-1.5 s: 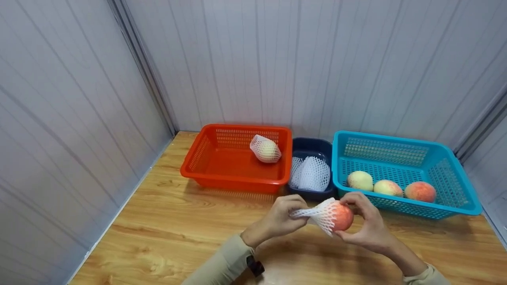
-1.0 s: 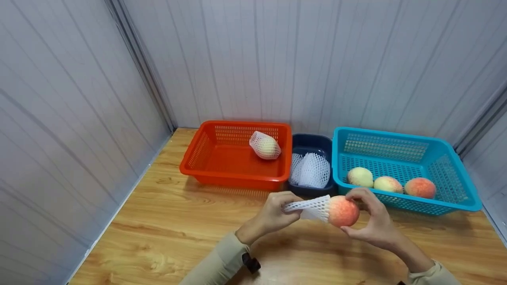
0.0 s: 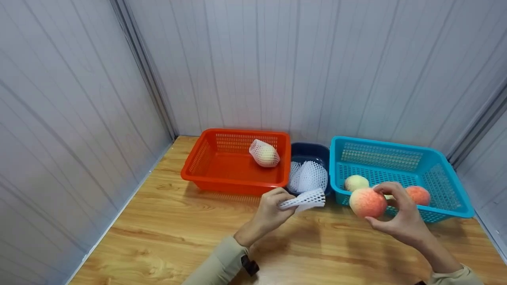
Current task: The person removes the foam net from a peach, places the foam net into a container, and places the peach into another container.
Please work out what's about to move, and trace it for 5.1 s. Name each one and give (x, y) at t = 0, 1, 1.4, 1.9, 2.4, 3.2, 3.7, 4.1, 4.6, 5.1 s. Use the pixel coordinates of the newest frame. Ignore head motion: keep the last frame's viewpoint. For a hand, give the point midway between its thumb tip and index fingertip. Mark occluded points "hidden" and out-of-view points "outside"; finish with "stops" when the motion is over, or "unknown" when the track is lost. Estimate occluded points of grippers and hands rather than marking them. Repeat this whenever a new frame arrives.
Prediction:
red peach: (368, 203) (366, 212) (365, 213) (364, 214) (365, 215) (369, 218) (372, 217) (380, 214) (386, 195) (385, 179)
white foam net: (306, 200) (310, 174) (312, 170) (314, 175) (313, 177) (309, 177) stops
left hand: (295, 201) (299, 178) (304, 174) (310, 170) (310, 180) (321, 194) stops
right hand: (367, 203) (366, 211) (364, 212) (363, 213) (364, 215) (367, 215) (371, 215) (379, 211) (385, 195) (383, 176)

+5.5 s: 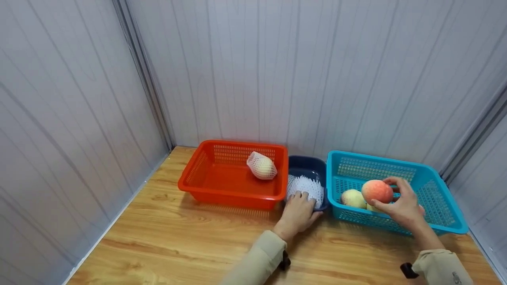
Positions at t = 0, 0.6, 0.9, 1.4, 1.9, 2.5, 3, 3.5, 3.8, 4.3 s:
red peach: (377, 192) (372, 197) (371, 198) (360, 198) stops
left hand: (315, 207) (314, 207) (314, 207) (314, 207) (313, 208) (313, 208) (313, 208) (309, 217) (303, 227) (292, 239)
right hand: (374, 189) (368, 194) (366, 196) (365, 198) (365, 199) (366, 198) (372, 197) (365, 210) (355, 223) (337, 238)

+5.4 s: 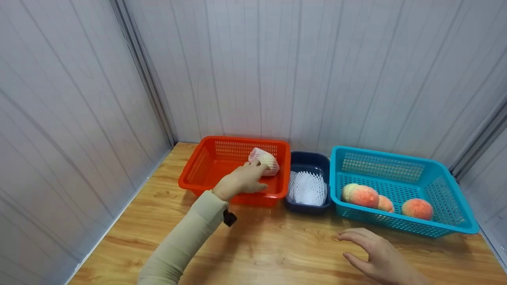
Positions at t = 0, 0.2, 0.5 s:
left hand: (266, 176) (265, 168) (270, 162)

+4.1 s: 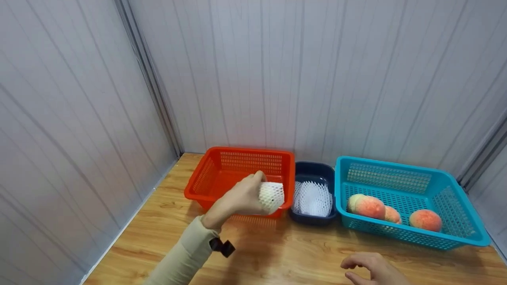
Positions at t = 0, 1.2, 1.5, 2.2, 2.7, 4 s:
pale yellow peach: (267, 198) (292, 238) (294, 245) (298, 250) (302, 248) (304, 246)
white foam net: (270, 197) (295, 238) (296, 245) (301, 250) (304, 248) (307, 246)
left hand: (266, 196) (288, 236) (289, 243) (295, 248) (298, 247) (301, 243)

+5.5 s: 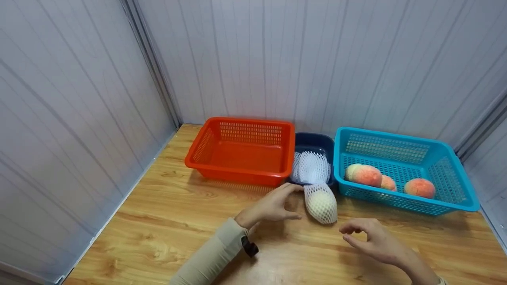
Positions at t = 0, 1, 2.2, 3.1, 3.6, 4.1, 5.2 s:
pale yellow peach: (322, 207) (322, 207) (322, 209) (312, 209) (316, 214) stops
white foam net: (320, 203) (320, 203) (323, 210) (315, 209) (319, 214) stops
left hand: (300, 201) (287, 219) (319, 203) (306, 207) (311, 212) stops
right hand: (338, 233) (340, 222) (341, 224) (345, 218) (344, 219) (332, 219) (322, 219)

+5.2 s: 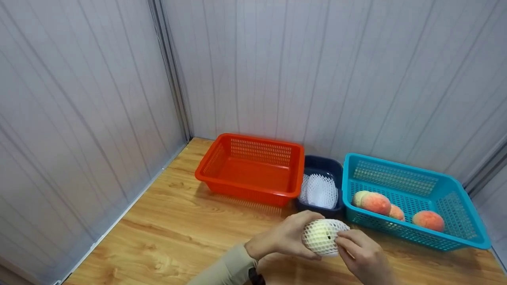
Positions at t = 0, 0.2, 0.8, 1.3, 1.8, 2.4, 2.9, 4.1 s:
pale yellow peach: (321, 237) (320, 238) (319, 240) (321, 243) (330, 237) (335, 240) (340, 240) (351, 241)
white foam net: (325, 237) (324, 238) (322, 240) (324, 243) (326, 237) (328, 237) (327, 234) (310, 221)
left hand: (320, 238) (319, 239) (319, 239) (321, 243) (317, 234) (314, 234) (311, 231) (296, 216)
right hand: (332, 243) (330, 244) (322, 246) (321, 251) (327, 244) (334, 243) (337, 242) (347, 244)

